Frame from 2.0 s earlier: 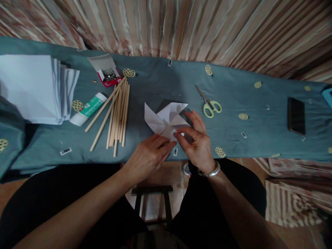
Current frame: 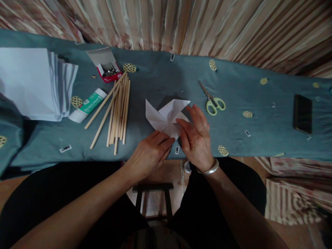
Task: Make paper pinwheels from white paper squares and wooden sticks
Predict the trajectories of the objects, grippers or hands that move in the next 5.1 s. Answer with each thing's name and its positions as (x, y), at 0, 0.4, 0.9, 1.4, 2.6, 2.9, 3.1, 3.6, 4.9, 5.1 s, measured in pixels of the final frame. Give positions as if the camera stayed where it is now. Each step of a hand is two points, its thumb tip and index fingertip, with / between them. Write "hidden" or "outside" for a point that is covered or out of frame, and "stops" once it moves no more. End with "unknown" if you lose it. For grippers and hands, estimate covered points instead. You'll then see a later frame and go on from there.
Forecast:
left hand: (171, 147)/(174, 142) (171, 147)/(175, 143) (170, 147)/(175, 142) (170, 147)/(174, 143) (146, 111)/(151, 107) (145, 103)/(151, 99) (147, 103)/(153, 98) (148, 104)/(153, 100) (170, 143)/(170, 139) (175, 149)/(172, 143)
right hand: (183, 129)/(175, 122) (182, 130)/(172, 124) (180, 133)/(170, 126) (177, 134)/(168, 125) (175, 131)/(167, 126) (175, 131)/(167, 124) (174, 128)/(167, 123) (174, 128)/(168, 123) (185, 131)/(176, 123) (182, 133)/(176, 128)

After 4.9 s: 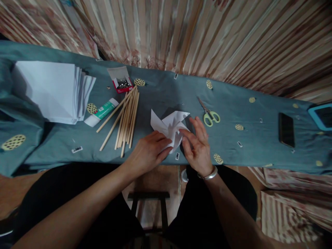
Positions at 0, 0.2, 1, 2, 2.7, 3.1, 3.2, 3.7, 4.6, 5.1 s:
left hand: (172, 149)/(172, 146) (177, 154)/(173, 149) (172, 152)/(174, 148) stops
right hand: (185, 139)/(178, 132) (183, 141)/(178, 136) (177, 136)/(178, 140) (176, 137)/(178, 138) (181, 138)/(178, 135) (182, 138)/(174, 129) (182, 138)/(173, 130) (180, 139)/(171, 130) (177, 140)/(169, 132) (176, 140)/(168, 132)

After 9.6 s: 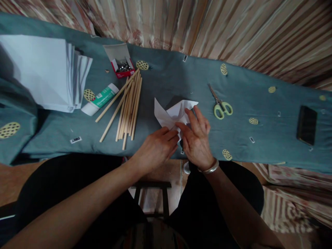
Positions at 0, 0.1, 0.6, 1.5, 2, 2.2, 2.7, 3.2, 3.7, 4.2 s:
left hand: (176, 146)/(177, 142) (176, 146)/(178, 142) (179, 144)/(179, 140) (167, 127)/(167, 117) (180, 127)/(175, 123) (181, 129)/(175, 120) (182, 131)/(176, 121) (180, 130)/(176, 119) (178, 128)/(176, 119) (176, 124)/(171, 115)
right hand: (183, 132)/(175, 126) (182, 134)/(176, 125) (184, 137)/(176, 125) (188, 134)/(177, 125) (178, 143)/(174, 126) (175, 150)/(177, 126) (184, 154)/(179, 128) (182, 155)/(178, 130) (213, 136)/(207, 119) (210, 124)/(208, 127)

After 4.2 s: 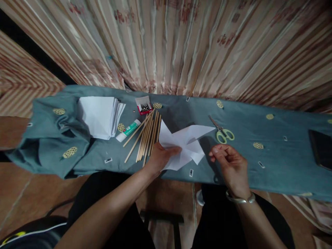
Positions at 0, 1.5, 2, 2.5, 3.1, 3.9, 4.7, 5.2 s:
white paper pinwheel: (182, 147) (79, 98) (98, 101) (94, 101) (158, 123) (168, 140) (186, 149) (174, 148)
left hand: (185, 149)/(180, 142) (85, 104)/(74, 93) (91, 109)/(93, 103) (97, 109)/(88, 92) (160, 127)/(153, 118) (172, 145)/(161, 127) (191, 154)/(181, 144) (178, 156)/(169, 143)

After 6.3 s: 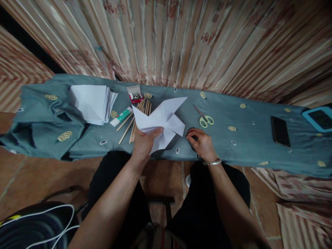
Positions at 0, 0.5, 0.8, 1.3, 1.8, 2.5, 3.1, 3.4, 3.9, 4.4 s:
white paper pinwheel: (164, 125) (165, 126) (167, 127) (176, 135) (177, 137) (177, 137) (176, 137) (177, 138) (177, 139) (177, 136)
small metal thumbtack: hidden hidden (191, 135) (180, 140) stops
left hand: (167, 128)/(159, 122) (167, 128)/(161, 123) (168, 129)/(161, 124) (178, 136)/(173, 129) (179, 138)/(174, 131) (178, 138)/(174, 134) (178, 138)/(174, 134) stops
right hand: (188, 136)/(186, 138) (191, 138)/(188, 139) (193, 135)/(193, 136) (183, 141)/(181, 142) (181, 141)/(179, 142) (182, 141)/(179, 142) (182, 141)/(180, 142) (181, 141)/(180, 142) (180, 141)/(180, 142) (180, 140)/(184, 134)

